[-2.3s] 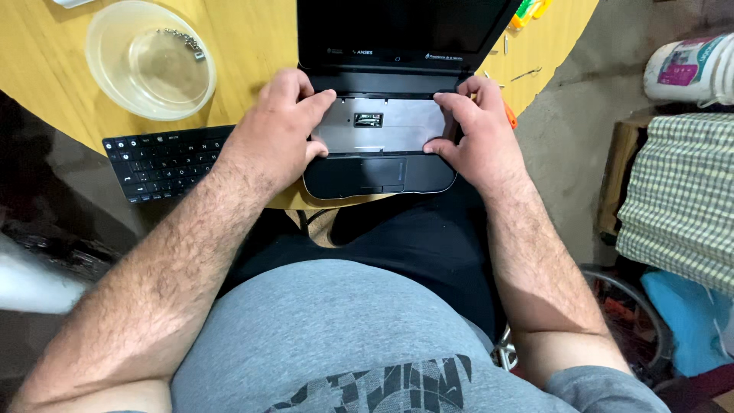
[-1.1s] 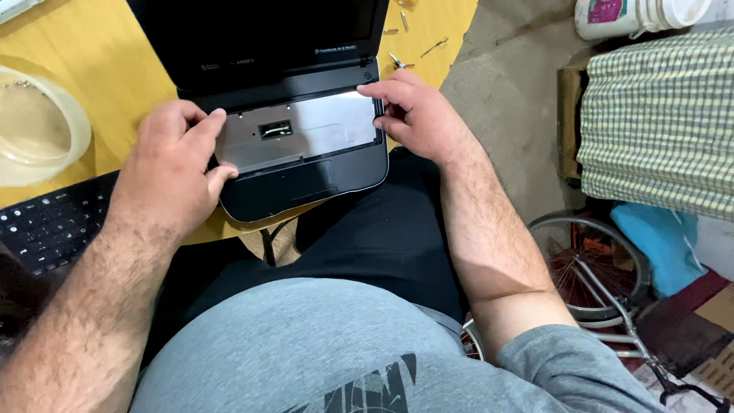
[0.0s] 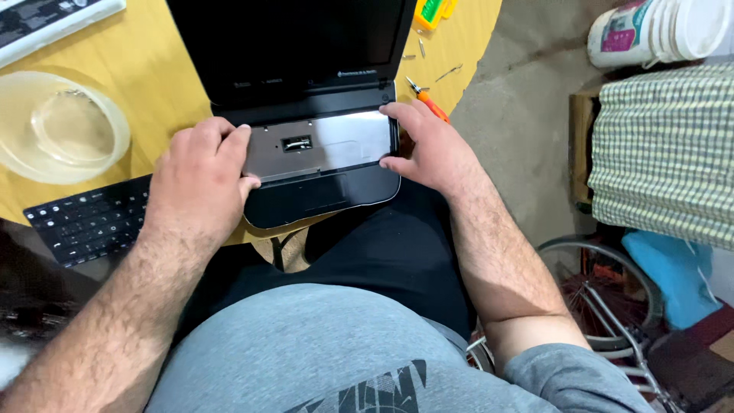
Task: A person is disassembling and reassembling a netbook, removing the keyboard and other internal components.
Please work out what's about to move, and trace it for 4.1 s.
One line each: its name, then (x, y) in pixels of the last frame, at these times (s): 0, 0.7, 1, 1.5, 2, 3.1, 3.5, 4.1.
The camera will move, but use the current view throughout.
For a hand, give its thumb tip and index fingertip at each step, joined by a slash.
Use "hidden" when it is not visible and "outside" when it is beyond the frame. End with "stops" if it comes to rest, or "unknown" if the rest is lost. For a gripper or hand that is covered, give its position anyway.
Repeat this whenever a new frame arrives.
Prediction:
left hand: (256, 184)/(241, 128) (267, 219)/(258, 134) (267, 216)/(263, 132) (272, 216)/(269, 137) (271, 217)/(268, 141) (278, 208)/(264, 146) (279, 213)/(259, 152) (276, 214)/(253, 145)
right hand: (384, 166)/(383, 113) (384, 183)/(370, 116) (377, 186)/(352, 119) (360, 203)/(320, 132) (349, 205)/(317, 127) (324, 215)/(284, 134) (318, 212)/(288, 138) (374, 211)/(384, 146)

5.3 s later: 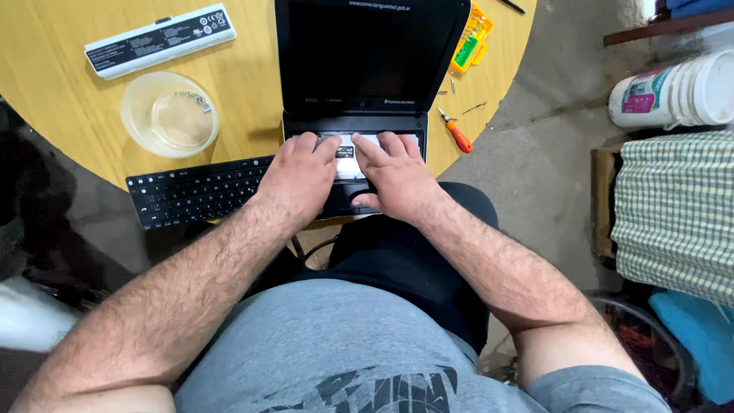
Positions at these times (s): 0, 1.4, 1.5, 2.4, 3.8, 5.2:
black netbook keyboard: (209, 192) (209, 205) (205, 213) (334, 223) (347, 188) (343, 177)
left hand: (316, 185)/(326, 162) (202, 247)/(185, 180) (197, 261)/(177, 193) (285, 244)/(243, 158) (328, 194)/(302, 180) (303, 190)/(306, 182)
right hand: (355, 201)/(358, 151) (357, 193)/(360, 170) (356, 192)/(359, 169) (388, 250)/(381, 242) (352, 186)/(354, 184) (345, 163)/(345, 160)

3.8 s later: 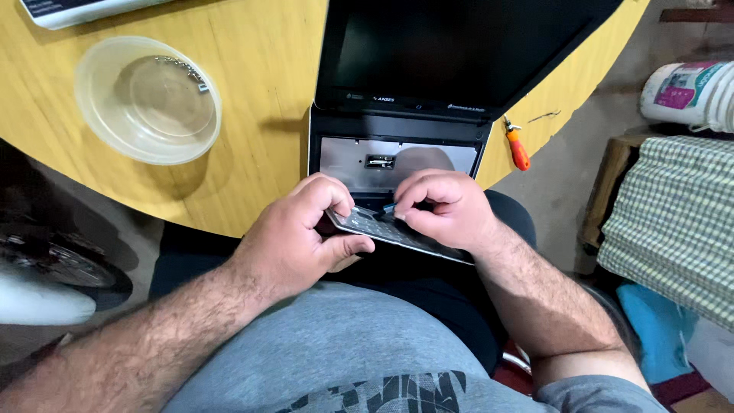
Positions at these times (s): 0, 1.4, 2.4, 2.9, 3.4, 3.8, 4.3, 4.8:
black netbook keyboard: (399, 234) (389, 207) (398, 199) (398, 202) (397, 199) (397, 201) stops
left hand: (374, 240)/(340, 214) (332, 210)/(337, 200) (337, 196)/(336, 189) (336, 203)/(335, 197) (329, 205)/(339, 194) (328, 204)/(335, 194) (330, 205)/(333, 198) (328, 214)/(334, 196)
right hand: (395, 214)/(399, 213) (386, 176)/(386, 172) (394, 173)/(385, 168) (391, 174)/(389, 170) (390, 172)/(391, 169) (388, 177)/(386, 171) (382, 169)/(383, 168) (380, 171)/(382, 169)

